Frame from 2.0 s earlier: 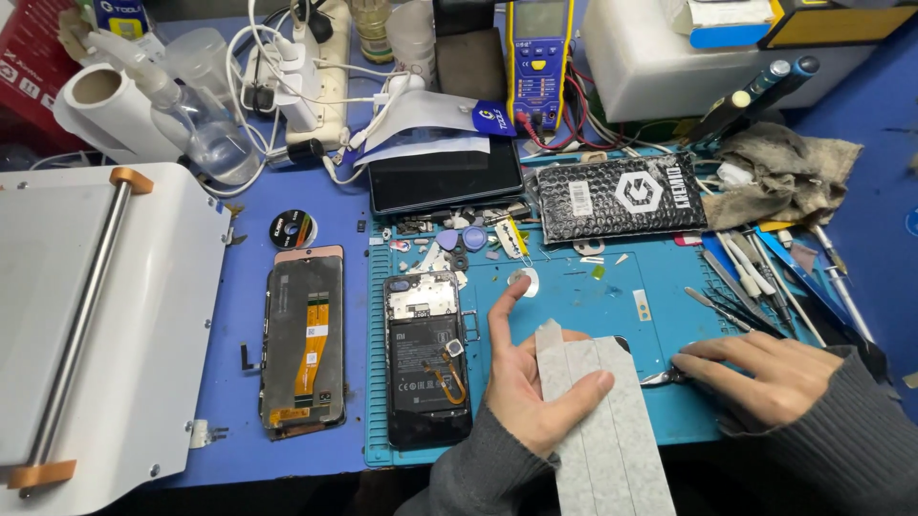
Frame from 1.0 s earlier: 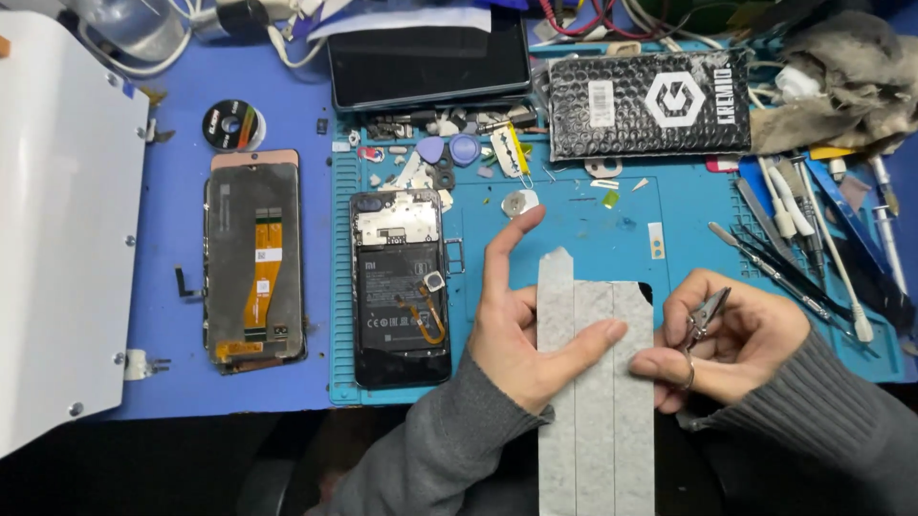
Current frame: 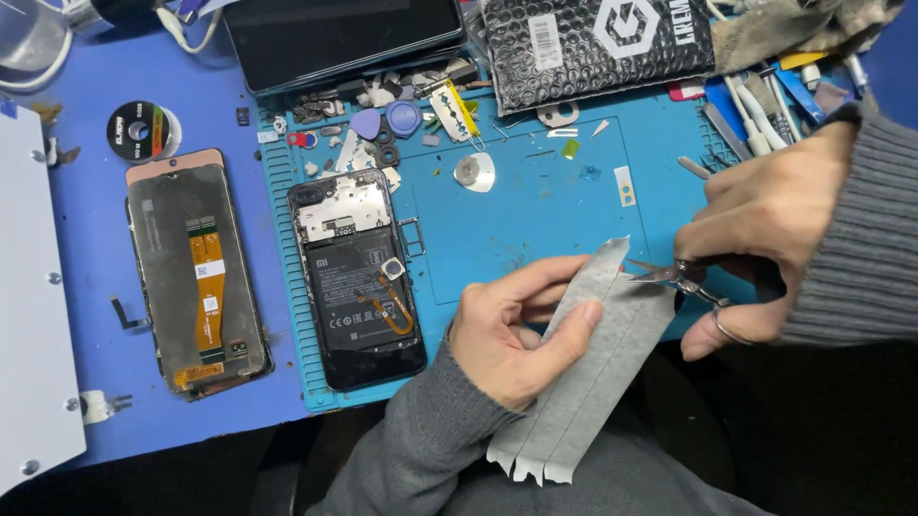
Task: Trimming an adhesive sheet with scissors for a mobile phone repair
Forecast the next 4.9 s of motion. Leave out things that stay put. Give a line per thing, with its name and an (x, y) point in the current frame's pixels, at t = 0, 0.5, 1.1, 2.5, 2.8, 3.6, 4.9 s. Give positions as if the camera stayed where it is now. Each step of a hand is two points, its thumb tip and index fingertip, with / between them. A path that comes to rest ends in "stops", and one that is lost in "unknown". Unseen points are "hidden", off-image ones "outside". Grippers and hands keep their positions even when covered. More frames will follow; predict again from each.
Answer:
small metal scissors: (688, 287) (681, 292) (676, 301) (664, 285) (667, 290) (677, 301) (667, 289)
left hand: (595, 311)/(600, 265) (597, 311)/(607, 273) (605, 320)/(609, 288) (595, 310)/(602, 266) (597, 311)/(603, 269) (605, 324)/(611, 289) (605, 312)/(608, 273)
right hand: (687, 352)/(710, 284) (680, 360)/(705, 283) (681, 366)/(695, 294) (671, 358)/(705, 287) (674, 370)/(700, 285) (679, 381)/(634, 284) (672, 371)/(693, 281)

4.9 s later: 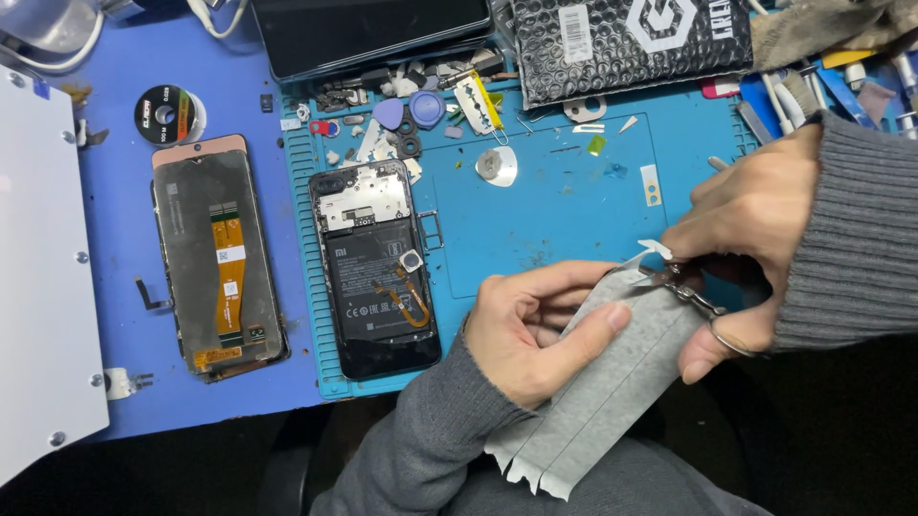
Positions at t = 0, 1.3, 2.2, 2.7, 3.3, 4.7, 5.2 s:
tape-covered adhesive sheet: (598, 381) (591, 387) (584, 388) (588, 393) (586, 396) stops
left hand: (625, 316)/(630, 276) (609, 294)/(620, 287) (608, 290)/(615, 281) (620, 298)/(631, 303) (623, 307)/(628, 308) (635, 317)/(643, 310) (644, 328)/(645, 322)
right hand: (690, 378)/(716, 287) (675, 379)/(715, 285) (692, 364)/(728, 295) (699, 386)/(693, 310) (720, 369)/(752, 297) (720, 377)/(720, 314) (731, 359)/(663, 290)

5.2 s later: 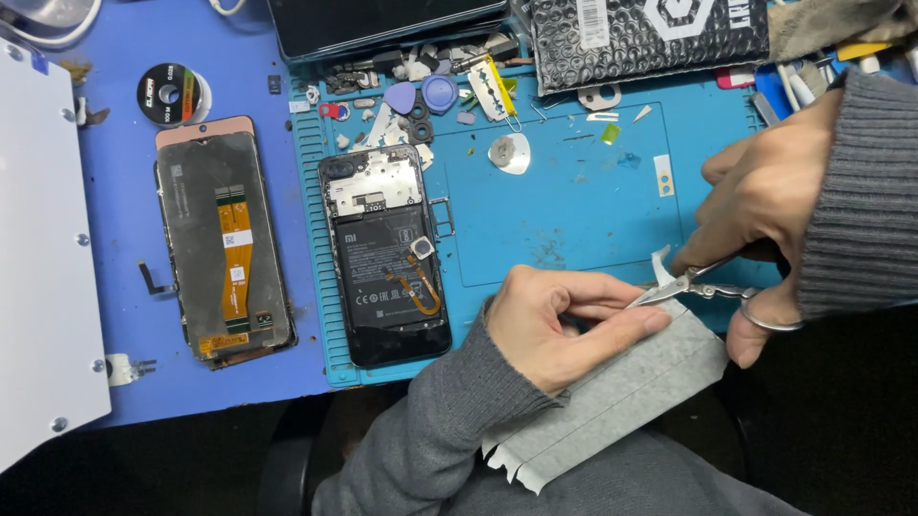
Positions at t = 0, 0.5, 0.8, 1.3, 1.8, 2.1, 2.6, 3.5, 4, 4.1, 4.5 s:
tape-covered adhesive sheet: (604, 391) (613, 397) (611, 396) (612, 398) (630, 380) (659, 340) (709, 334) (745, 283) (730, 304) stops
small metal scissors: (701, 288) (712, 286) (707, 289) (705, 282) (773, 211) (756, 227) (749, 207) (673, 158) (698, 177) (702, 181) (717, 193)
small scrap of tape: hidden (672, 267) (668, 269) (665, 261) (716, 184) (735, 165) (721, 151) (643, 122) hidden hidden hidden
left hand: (658, 318)/(657, 312) (662, 326)/(659, 313) (661, 321)/(658, 315) (657, 313)/(652, 318) (639, 287)/(640, 265) (628, 267)/(606, 186) (616, 259)/(617, 275) (610, 263)/(581, 179) (646, 282)/(646, 255) (637, 276)/(642, 266) (631, 276)/(634, 267)
right hand: (739, 352)/(671, 283) (757, 314)/(692, 278) (744, 355)/(673, 281) (731, 333)/(676, 282) (759, 284)/(729, 212) (702, 260)/(701, 217) (684, 246)/(691, 227) (629, 212)/(638, 186) (625, 233)/(677, 253) (645, 220)/(675, 250) (755, 203)/(690, 196)

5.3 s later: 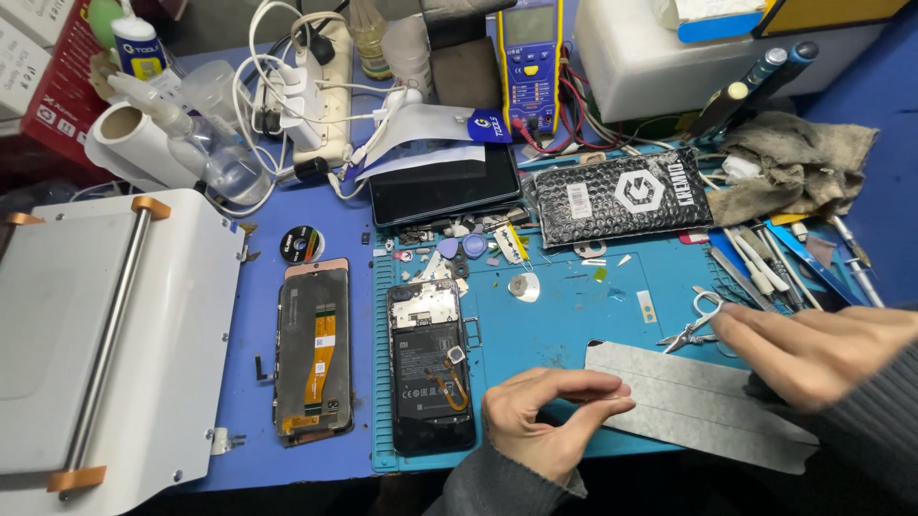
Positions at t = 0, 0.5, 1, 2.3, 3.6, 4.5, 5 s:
tape-covered adhesive sheet: (697, 406) (697, 406) (697, 406) (697, 406) (697, 406) (697, 406) (719, 410)
small scrap of tape: hidden hidden hidden (656, 470) outside hidden hidden
left hand: (628, 394)/(615, 383) outside/(710, 477) (656, 464)/(679, 474) (607, 488)/(626, 472) (606, 406)/(615, 388) (705, 439)/(669, 327) (684, 465)/(682, 360)
right hand: (758, 373)/(711, 324) (687, 477)/(695, 464) (667, 483)/(655, 479) (648, 492)/(648, 448) outside outside (743, 327)/(699, 312)

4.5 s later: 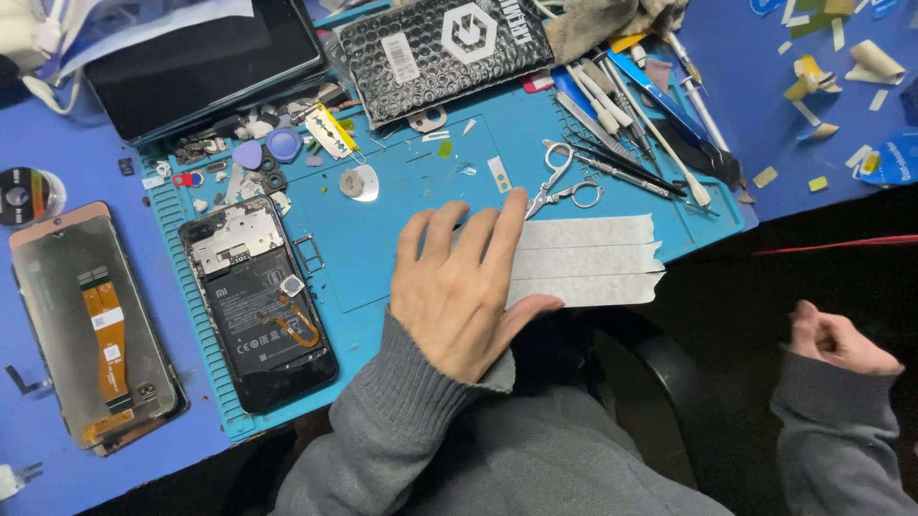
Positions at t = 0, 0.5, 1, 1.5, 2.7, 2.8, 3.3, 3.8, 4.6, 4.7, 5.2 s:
tape-covered adhesive sheet: (571, 262) (580, 268) (591, 304) (450, 265) (481, 314) (480, 314) (485, 315) (491, 318) (491, 328) stops
small metal scissors: (559, 188) (556, 194) (560, 195) (581, 172) (572, 227) (569, 234) (553, 241) (548, 240) (545, 241) (546, 242) (562, 244)
left hand: (568, 305)/(516, 196) (559, 332)/(538, 230) (542, 325)/(517, 328) (438, 283)/(413, 205) (470, 275)/(494, 219) (467, 274)/(492, 219) (474, 279)/(493, 248) (481, 278)/(467, 230) (485, 288)/(514, 260) (486, 289)/(515, 261) (491, 293)/(523, 262)
right hand: (777, 318)/(788, 350) (598, 179)/(555, 174) (633, 142)/(604, 141) (597, 183)/(581, 165) (579, 267)/(574, 226) (571, 270)/(581, 234) (564, 292)/(570, 245) (560, 286)/(556, 230) (546, 271)/(561, 225) (546, 271)/(566, 229) (573, 279)/(576, 231)

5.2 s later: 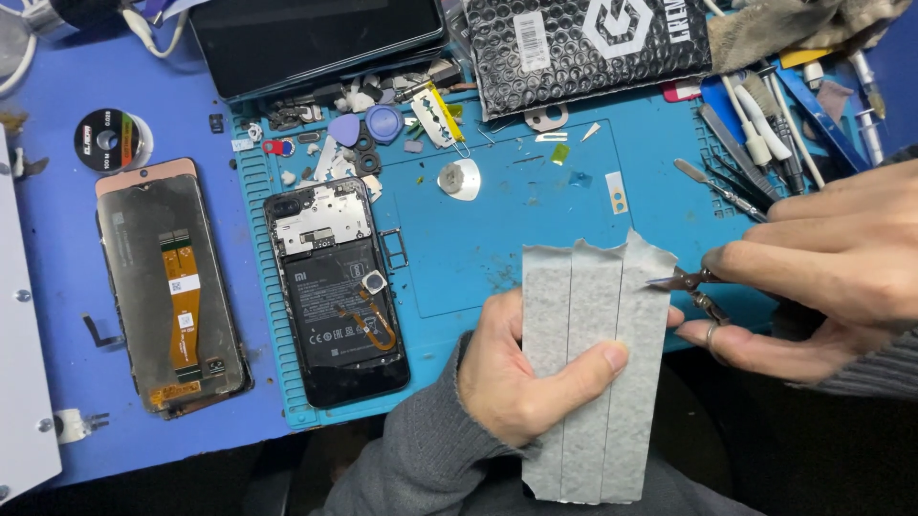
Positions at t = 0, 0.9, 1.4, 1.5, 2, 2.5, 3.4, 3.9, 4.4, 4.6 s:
tape-covered adhesive sheet: (592, 373) (597, 378) (600, 382) (601, 382) (602, 384) (604, 379) (608, 378) stops
small metal scissors: (699, 294) (720, 294) (747, 300) (746, 305) (736, 295) (765, 333) (757, 318) (734, 306) (814, 321) (767, 320)
left hand: (621, 348)/(661, 315) (629, 355)/(669, 326) (634, 359)/(670, 324) (634, 359)/(670, 324) (635, 359)/(671, 328) (637, 358)/(671, 325) (639, 361)/(669, 328) (650, 366)/(683, 336) (646, 363)/(675, 320) (647, 365)/(675, 326)
right hand: (700, 335)/(715, 278) (722, 339)/(721, 296) (750, 357)/(728, 288) (747, 364)/(732, 296) (734, 353)/(741, 288) (764, 396)/(783, 353) (762, 383)/(782, 330) (738, 360)/(746, 305) (797, 388)/(787, 328) (763, 384)/(779, 336)

